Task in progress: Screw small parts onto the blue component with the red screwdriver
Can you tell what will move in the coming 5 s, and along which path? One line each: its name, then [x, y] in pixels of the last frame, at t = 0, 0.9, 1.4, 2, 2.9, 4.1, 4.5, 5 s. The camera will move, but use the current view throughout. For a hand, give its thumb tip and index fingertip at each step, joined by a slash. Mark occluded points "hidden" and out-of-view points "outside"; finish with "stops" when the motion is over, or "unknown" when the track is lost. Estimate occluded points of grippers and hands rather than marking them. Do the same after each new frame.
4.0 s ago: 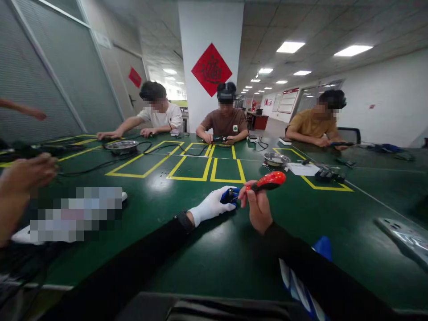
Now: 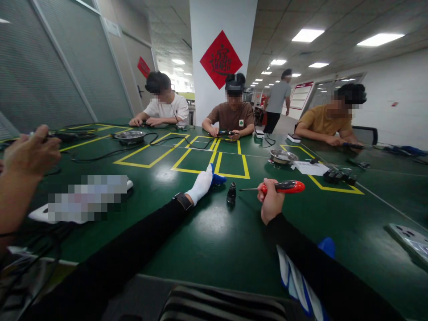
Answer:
red and black screwdriver: [278, 187] [277, 186] [283, 185] [273, 175] [267, 188] [273, 189] [260, 180] [262, 181]
left hand: [212, 164]/[223, 179] [214, 164]/[222, 178] [225, 178]/[209, 155] [236, 200]/[235, 186] [236, 202]/[236, 194] [237, 198]/[230, 197] stops
right hand: [266, 179]/[266, 185] [267, 179]/[267, 186] [277, 175]/[272, 185] [263, 178]/[263, 174] [251, 191]/[250, 185] [251, 183]/[259, 184] [250, 187]/[248, 176] [253, 186]/[251, 174]

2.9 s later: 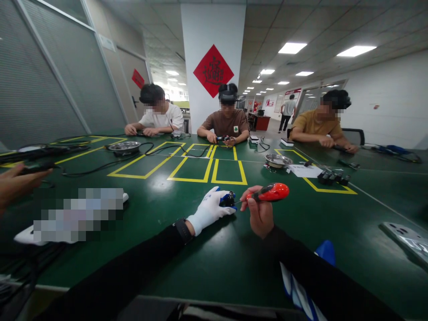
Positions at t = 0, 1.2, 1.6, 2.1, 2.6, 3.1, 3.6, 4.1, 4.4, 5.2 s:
red and black screwdriver: [264, 194] [270, 195] [258, 187] [259, 188] [265, 200] [261, 193] [265, 184] [264, 189] [263, 187] [262, 193]
right hand: [249, 198]/[247, 193] [248, 191]/[257, 191] [248, 195]/[245, 184] [251, 194]/[248, 181] [243, 198]/[251, 196] [245, 196]/[243, 192] [253, 188]/[252, 176] [250, 191]/[250, 185] [249, 193]/[247, 188] [245, 195]/[244, 194]

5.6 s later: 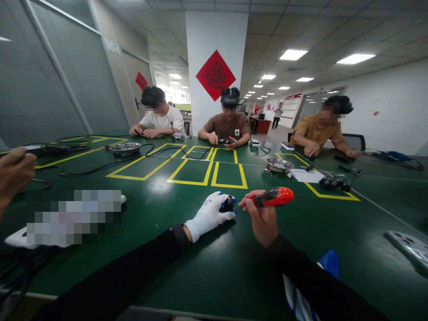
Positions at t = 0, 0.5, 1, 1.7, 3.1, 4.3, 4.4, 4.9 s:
left hand: [235, 214]/[233, 202] [235, 213]/[233, 204] [235, 213]/[232, 205] [234, 214]/[231, 207] [235, 214]/[233, 204] [235, 210]/[231, 211] stops

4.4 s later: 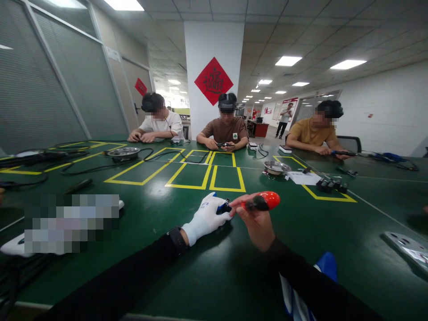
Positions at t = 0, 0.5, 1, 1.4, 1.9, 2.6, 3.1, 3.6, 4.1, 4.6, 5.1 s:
red and black screwdriver: [256, 203] [261, 199] [259, 195] [265, 198] [265, 196] [266, 195] [264, 195] [264, 194] [262, 194] [262, 192] [263, 196]
right hand: [238, 208]/[239, 205] [244, 202]/[243, 196] [243, 202]/[244, 194] [247, 199]/[249, 197] [246, 197]/[245, 197] [249, 198]/[253, 192] [247, 197]/[251, 194] [246, 197]/[248, 196] [245, 197]/[246, 194] [246, 198]/[244, 194] [246, 199]/[242, 198]

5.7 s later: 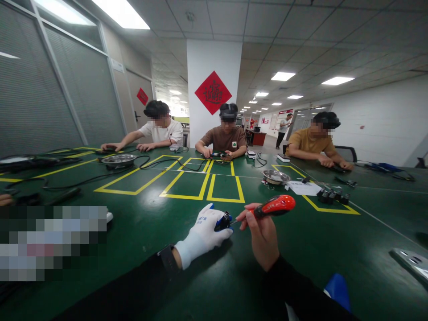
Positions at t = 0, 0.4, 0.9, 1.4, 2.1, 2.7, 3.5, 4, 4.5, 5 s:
red and black screwdriver: [268, 209] [265, 207] [265, 211] [265, 207] [266, 209] [274, 212] [268, 215] [259, 215] [254, 217] [259, 216]
small black component: [224, 222] [223, 221] [222, 221] [223, 224] [225, 227] [226, 228] [224, 234] stops
left hand: [231, 231]/[228, 225] [232, 228]/[227, 230] [232, 228]/[229, 227] [232, 230]/[229, 229] [233, 234]/[228, 226] [232, 230]/[228, 229] [223, 219]/[224, 200] unknown
right hand: [249, 213]/[245, 210] [247, 209]/[248, 206] [244, 211]/[250, 211] [249, 209]/[248, 207] [250, 212]/[246, 209] [257, 212]/[252, 209] [256, 205]/[255, 209] [251, 205]/[251, 206] [243, 210]/[243, 211] [249, 207]/[250, 208]

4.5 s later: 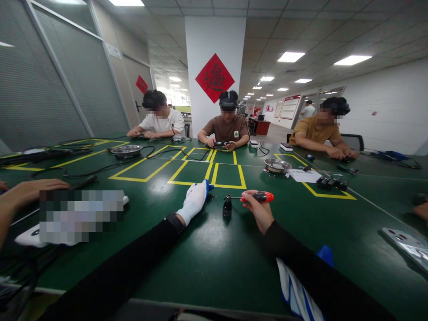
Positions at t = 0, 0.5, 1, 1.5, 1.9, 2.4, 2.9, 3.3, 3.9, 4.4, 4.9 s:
red and black screwdriver: [253, 197] [258, 196] [256, 197] [244, 208] [240, 219] [235, 218] stops
left hand: [207, 185]/[211, 190] [213, 192]/[215, 181] [220, 195]/[220, 194] [218, 191]/[218, 192] [212, 185]/[213, 186] [227, 201]/[233, 202] [228, 200]/[233, 202] [227, 198]/[232, 203] [229, 198]/[234, 201] [221, 193]/[222, 178] [230, 215]/[232, 198]
right hand: [244, 193]/[244, 194] [250, 190]/[250, 191] [249, 192]/[249, 192] [239, 208]/[235, 205] [242, 213]/[235, 216] [233, 208]/[235, 207] [234, 205]/[233, 205] [235, 205]/[232, 204] [236, 204]/[233, 203] [238, 203]/[237, 202] [235, 207]/[234, 208]

